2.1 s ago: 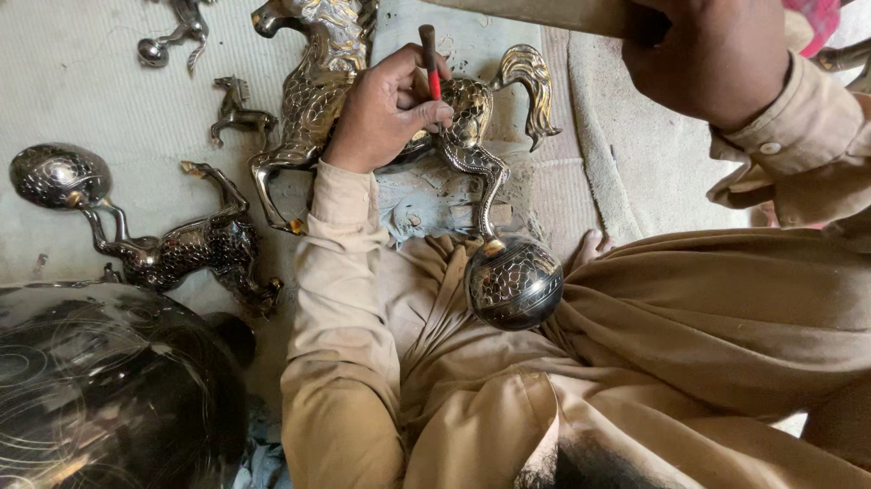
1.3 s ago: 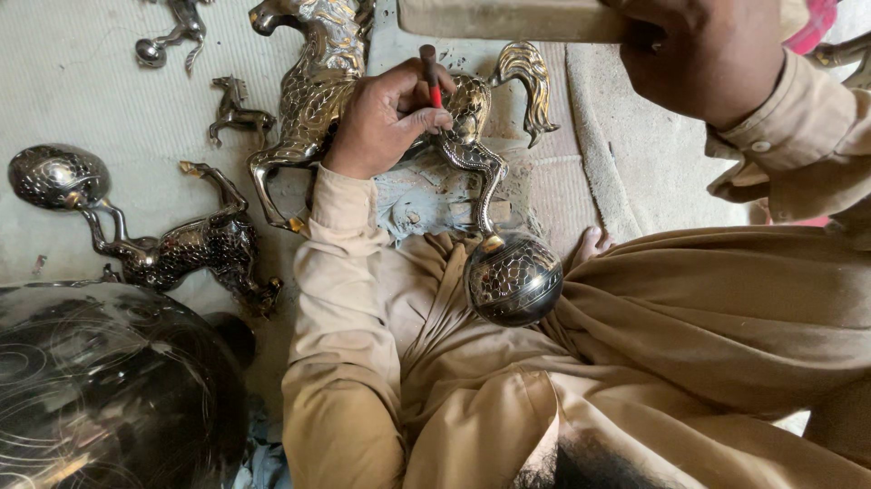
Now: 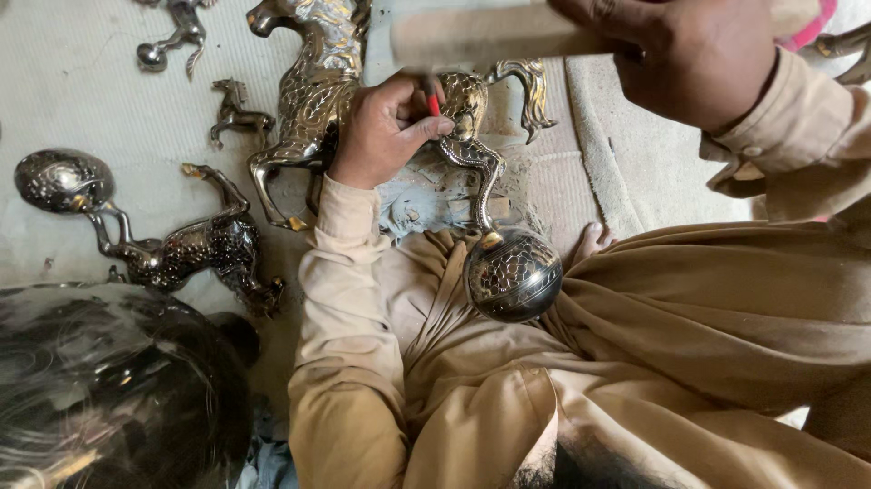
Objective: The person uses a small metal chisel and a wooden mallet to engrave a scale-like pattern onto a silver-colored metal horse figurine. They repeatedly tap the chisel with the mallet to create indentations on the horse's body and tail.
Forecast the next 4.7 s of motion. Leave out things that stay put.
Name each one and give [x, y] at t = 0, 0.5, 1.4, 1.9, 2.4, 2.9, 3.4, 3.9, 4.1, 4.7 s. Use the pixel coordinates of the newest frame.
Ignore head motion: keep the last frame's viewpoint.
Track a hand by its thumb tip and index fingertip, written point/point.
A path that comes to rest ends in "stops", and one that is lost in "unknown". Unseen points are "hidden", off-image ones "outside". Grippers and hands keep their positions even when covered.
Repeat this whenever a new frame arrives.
small metal chisel with red band: [433, 103] [217, 155] [289, 214] [353, 191] [416, 126] [464, 103] [473, 107] stops
flat wooden mallet stick: [572, 30] [549, 57] [610, 53] [618, 142] [675, 89] [587, 82] [570, 79] [571, 77] [562, 82] [592, 80]
large engraved silver horse figurine on a ball: [340, 106] [386, 123] [406, 138] [422, 142] [512, 89] stops
left hand: [447, 119]/[432, 100] [249, 145]/[214, 138] [316, 205]/[288, 195] [378, 192]/[355, 177] [432, 141]/[418, 116] [476, 114]/[463, 78] [478, 118]/[480, 81] [480, 120]/[483, 81] stops
right hand: [624, 31]/[587, 11] [546, 101]/[545, 43] [583, 53]/[588, 27] [613, 158]/[616, 129] [640, 125]/[644, 74] [575, 124]/[602, 81] [597, 117]/[603, 59] [600, 116]/[603, 64] [601, 116]/[600, 71] [598, 125]/[605, 84]

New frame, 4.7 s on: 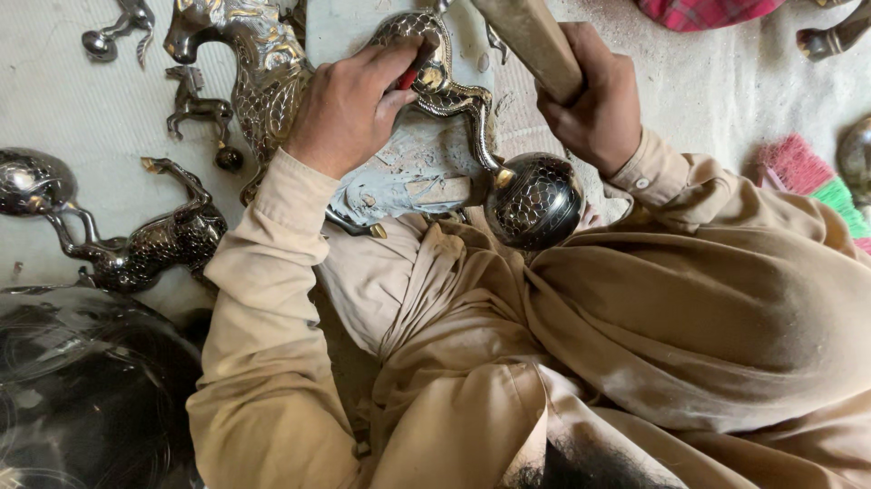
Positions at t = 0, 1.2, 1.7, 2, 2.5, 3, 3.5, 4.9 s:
small metal chisel with red band: [408, 77] [402, 90] [397, 93] [396, 97] [398, 98] [394, 104] [388, 113] [386, 121]
flat wooden mallet stick: [533, 41] [510, 52] [516, 53] [513, 60] [531, 55] [515, 66] [495, 80] [515, 87]
left hand: [414, 95]/[416, 49] [407, 106]/[409, 71] [401, 108]/[407, 71] [400, 111]/[406, 76] [396, 117]/[406, 78] [398, 120]/[405, 82] [391, 124]/[399, 94] [390, 131]/[394, 105]
right hand: [545, 90]/[545, 44] [541, 88]/[540, 57] [546, 91]/[547, 66] [545, 90]/[544, 64] [545, 99]/[547, 71] [544, 97]/[544, 72] [540, 99]/[542, 74] [540, 104]/[542, 80]

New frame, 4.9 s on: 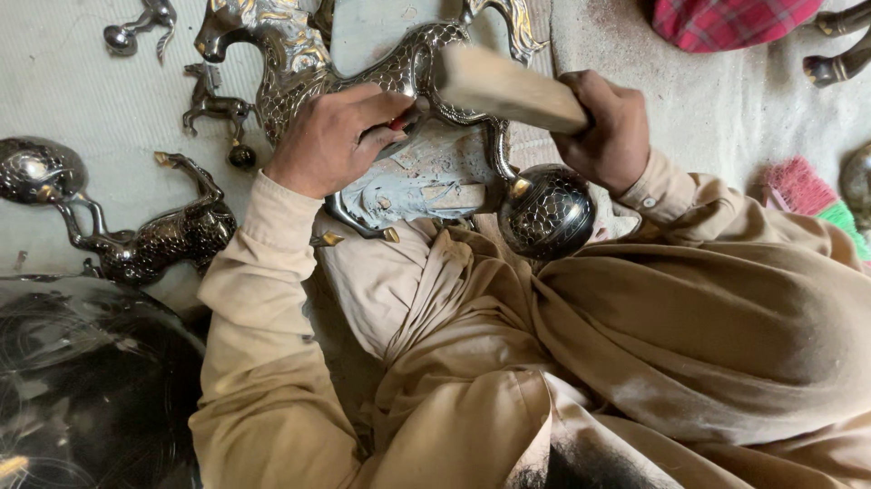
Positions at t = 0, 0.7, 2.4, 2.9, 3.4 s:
flat wooden mallet stick: [524, 95] [506, 103] [592, 163] [654, 203] [686, 180]
right hand: [548, 113]/[551, 90] [548, 115]/[553, 92] [572, 203]/[588, 176] [666, 225]/[665, 199] [684, 189]/[675, 176]

